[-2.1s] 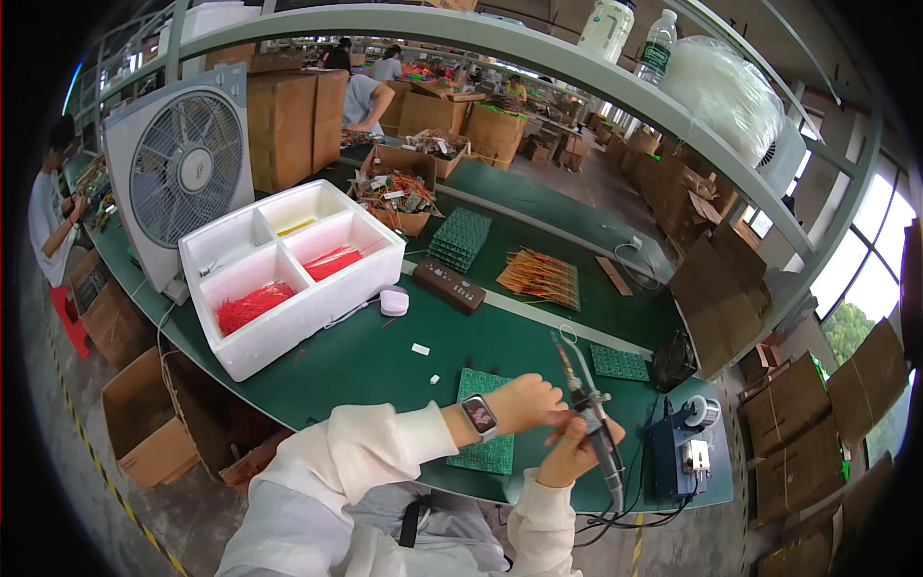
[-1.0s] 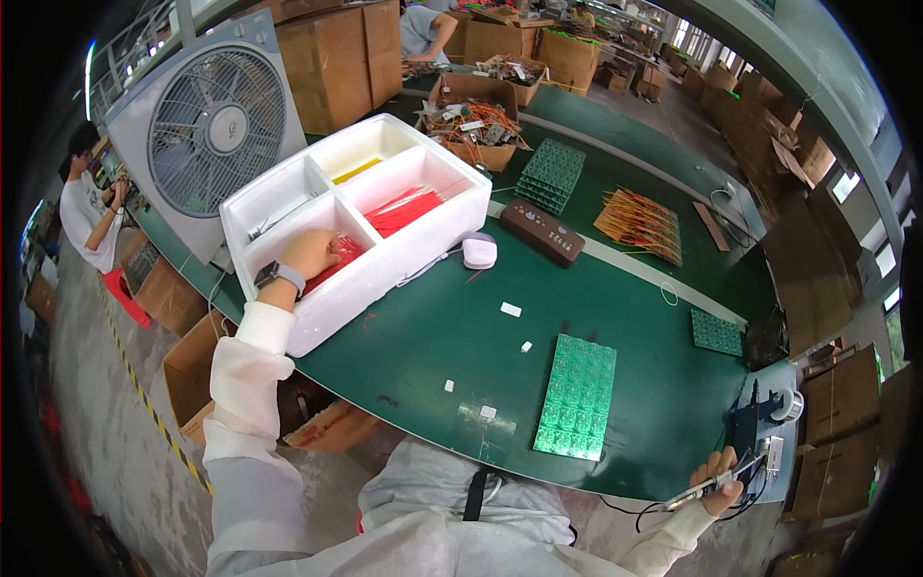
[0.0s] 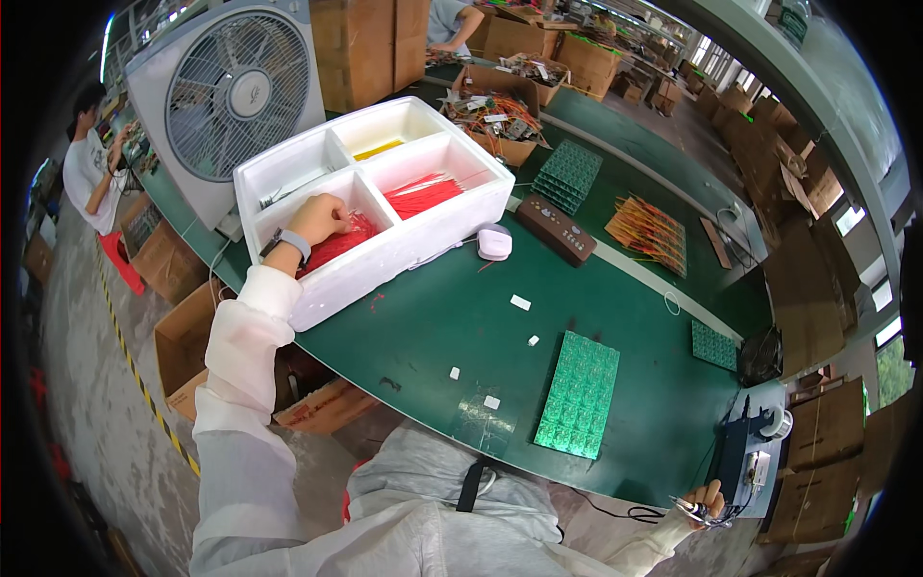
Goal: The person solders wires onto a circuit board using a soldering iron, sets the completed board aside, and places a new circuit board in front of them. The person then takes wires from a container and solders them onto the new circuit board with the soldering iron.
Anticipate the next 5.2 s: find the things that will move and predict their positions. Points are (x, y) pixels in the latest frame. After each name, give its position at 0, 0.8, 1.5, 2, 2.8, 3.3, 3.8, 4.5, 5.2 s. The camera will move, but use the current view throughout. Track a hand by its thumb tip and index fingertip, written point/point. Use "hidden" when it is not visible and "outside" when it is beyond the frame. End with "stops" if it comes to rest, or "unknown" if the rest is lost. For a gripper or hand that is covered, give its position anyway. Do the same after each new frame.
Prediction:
soldering iron with solder feeder: (698, 514) (734, 461) (721, 510) (703, 530) (702, 439) (680, 429) (658, 406) (648, 410) (643, 409)
left hand: (345, 227)/(342, 224) (339, 217)/(343, 218) (338, 232)/(338, 229) (337, 235)/(339, 234) (515, 379)/(509, 373) (584, 422)/(583, 417) (578, 364)/(576, 359) stops
right hand: (694, 530)/(707, 516) (735, 471)/(734, 460) (739, 510)/(739, 498) (713, 534)/(717, 522) (703, 447)/(711, 433) (675, 423)/(681, 421) (650, 400)/(660, 398) (641, 405)/(650, 404) (639, 405)/(648, 405)

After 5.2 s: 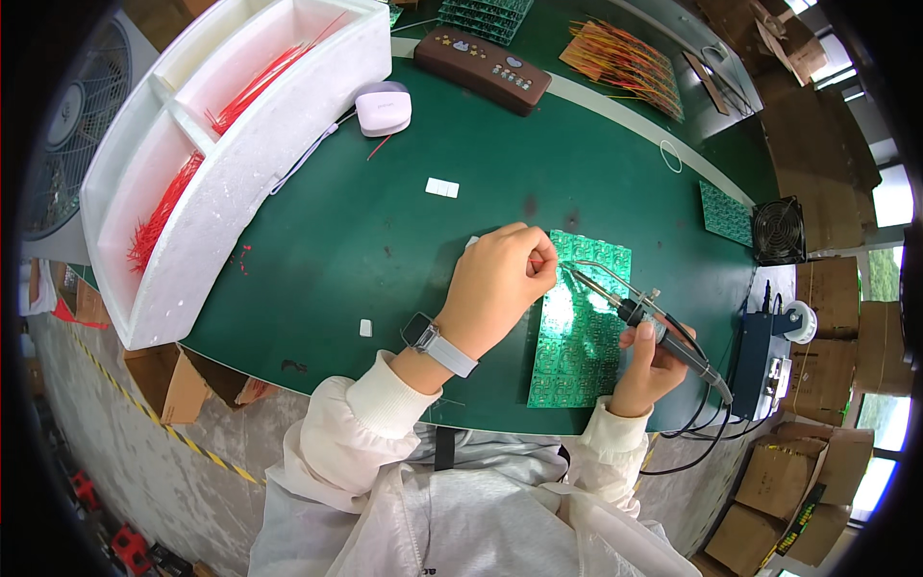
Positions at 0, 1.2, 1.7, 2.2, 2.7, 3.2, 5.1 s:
soldering iron with solder feeder: (652, 325) (646, 329) (661, 331) (687, 324) (685, 326) (679, 322) (643, 363)
left hand: (549, 268)/(543, 262) (549, 268)/(543, 263) (547, 267)/(544, 260) (242, 169)/(236, 149) (197, 178)/(192, 176) (184, 166)/(186, 164) (546, 304)/(543, 296)
right hand: (646, 321)/(658, 317) (631, 329)/(647, 330) (649, 332)/(664, 330) (688, 331)/(686, 316) (682, 332)/(687, 316) (674, 328)/(684, 314) (642, 360)/(653, 358)

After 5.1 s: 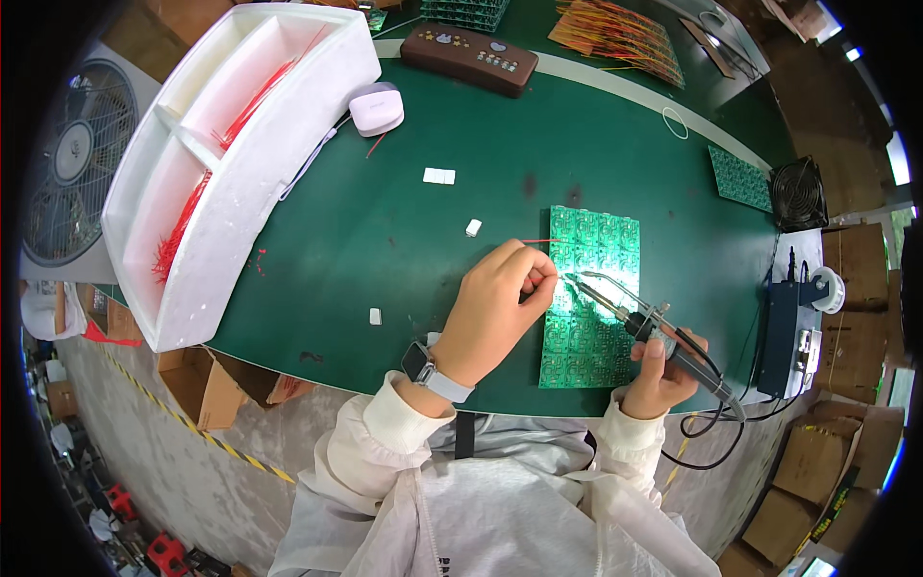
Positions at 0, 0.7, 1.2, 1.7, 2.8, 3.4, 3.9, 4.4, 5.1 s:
soldering iron with solder feeder: (659, 339) (656, 338) (654, 339) (653, 340) (671, 347) (650, 423) (649, 430) (700, 384) (636, 290)
short red wire: (549, 276) (547, 275) (547, 276) (547, 275) (546, 274) (536, 234) stops
left hand: (553, 283)/(549, 274) (547, 280)/(543, 276) (546, 279)/(542, 273) (547, 281)/(544, 274) (553, 281)/(549, 274) (599, 428)/(595, 423) (612, 438)/(613, 424) (610, 397)/(611, 384) (218, 194)/(216, 186)
right hand: (657, 335)/(670, 333) (651, 336)/(665, 334) (647, 339)/(661, 334) (644, 340)/(660, 335) (673, 352)/(683, 345) (640, 452)/(666, 403) (634, 453)/(664, 419) (690, 393)/(714, 374) (620, 293)/(640, 282)

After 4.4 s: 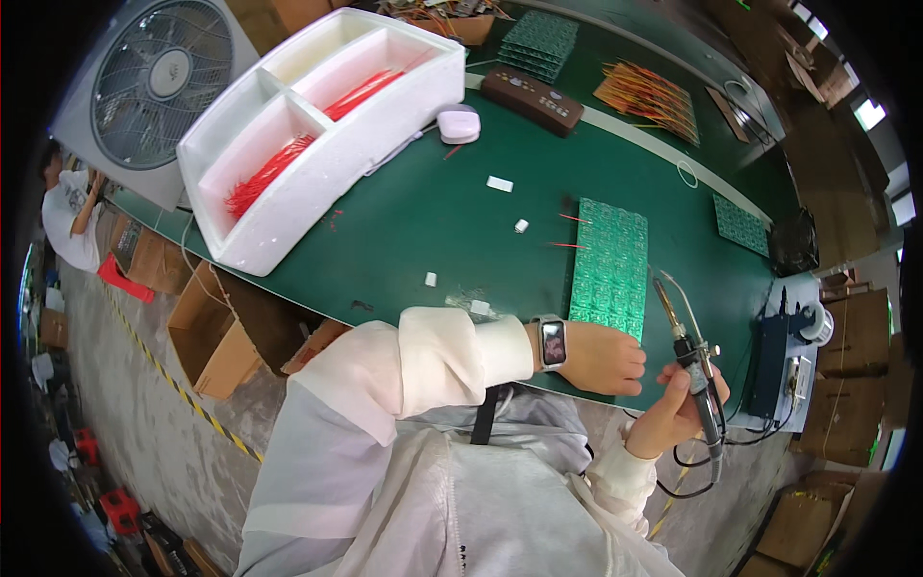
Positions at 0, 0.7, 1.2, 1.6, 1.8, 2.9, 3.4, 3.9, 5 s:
soldering iron with solder feeder: (695, 368) (645, 293) (649, 292) (653, 300) (660, 307) (651, 337) (648, 336) (644, 336) (661, 330)
short red wire: hidden hidden hidden (290, 134) (304, 115) (572, 268) (573, 270) hidden (566, 263)
left hand: (616, 392)/(618, 379) (304, 159)/(302, 153) (296, 137)/(294, 140) (282, 127)/(290, 128) (294, 113)/(299, 96) (572, 274)/(570, 267) (572, 274)/(570, 269) unknown
right hand: (687, 373)/(708, 362) (632, 294)/(649, 289) (635, 291)/(651, 288) (643, 299)/(659, 295) (646, 306)/(666, 301) (639, 331)/(656, 331) (635, 333)/(653, 333) (629, 333)/(650, 333) (648, 331)/(670, 323)

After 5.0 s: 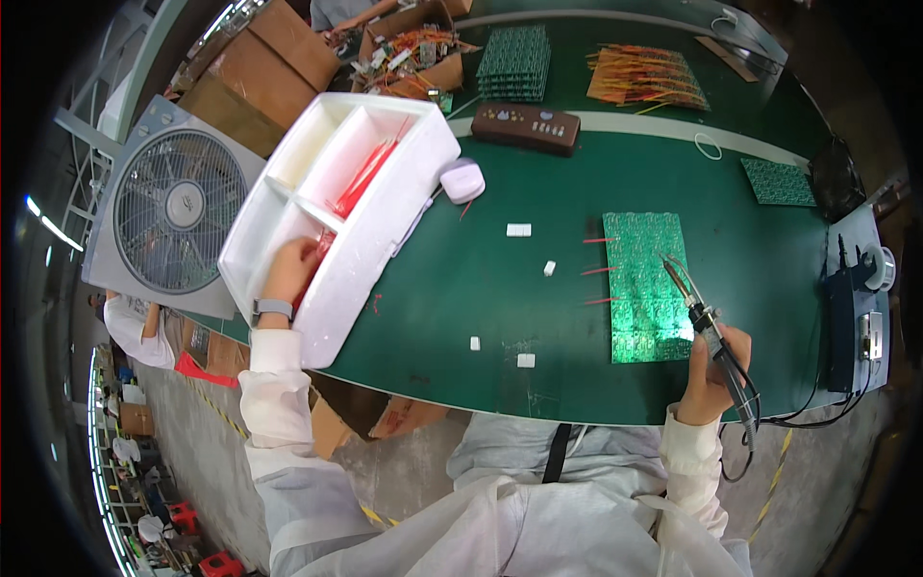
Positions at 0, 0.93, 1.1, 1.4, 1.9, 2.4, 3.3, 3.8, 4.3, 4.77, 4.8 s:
soldering iron with solder feeder: (712, 338) (713, 334) (712, 334) (711, 336) (718, 330) (723, 335) (706, 357) (704, 356) (698, 360) stops
left hand: (311, 250)/(308, 243) (326, 251)/(325, 250) (321, 245)/(320, 245) (299, 231)/(300, 231) (640, 375)/(643, 369) (621, 310)/(623, 304) (617, 308)/(614, 304) stops
right hand: (699, 341)/(721, 328) (699, 339)/(719, 323) (698, 339)/(718, 323) (695, 340)/(715, 324) (702, 334)/(721, 321) (707, 339)/(728, 327) (689, 358)/(709, 352) (689, 357)/(708, 353) (680, 363)/(704, 350) stops

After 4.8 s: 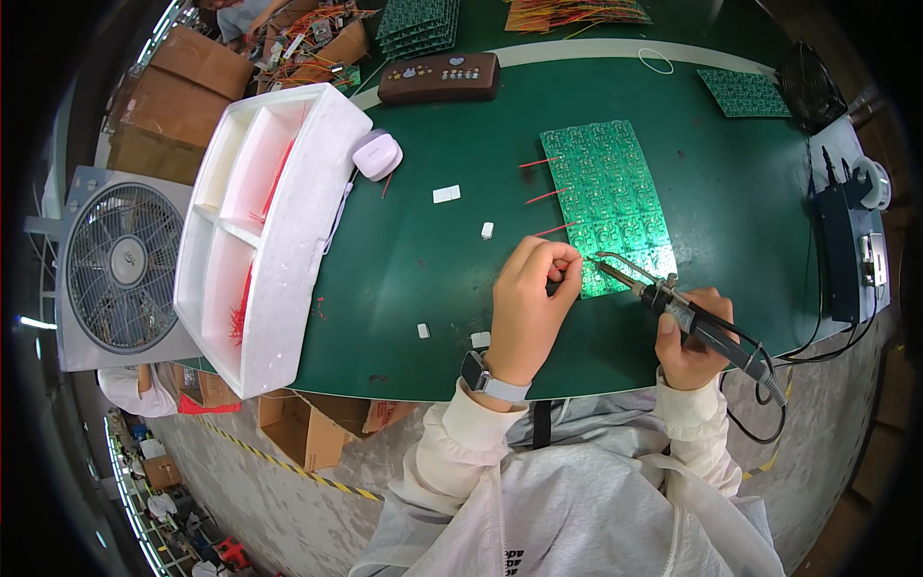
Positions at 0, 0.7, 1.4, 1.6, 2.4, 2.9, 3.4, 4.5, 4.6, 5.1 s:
soldering iron with solder feeder: (679, 313) (721, 284) (715, 281) (716, 279) (718, 278) (720, 275) (714, 308) (701, 324) stops
short red wire: hidden hidden hidden hidden (226, 248) (399, 288) (580, 281) stops
left hand: (575, 264)/(570, 259) (603, 296)/(603, 273) (272, 263)/(266, 261) (271, 264)/(266, 263) (227, 265)/(221, 250) (395, 296)/(390, 289) (571, 289)/(565, 282) (584, 282)/(579, 277) stops
right hand: (657, 317)/(682, 299) (705, 285)/(724, 271) (698, 281)/(715, 268) (696, 281)/(715, 268) (699, 277)/(716, 259) (701, 279)/(719, 261) (695, 310)/(719, 301) (679, 327)/(704, 317) stops

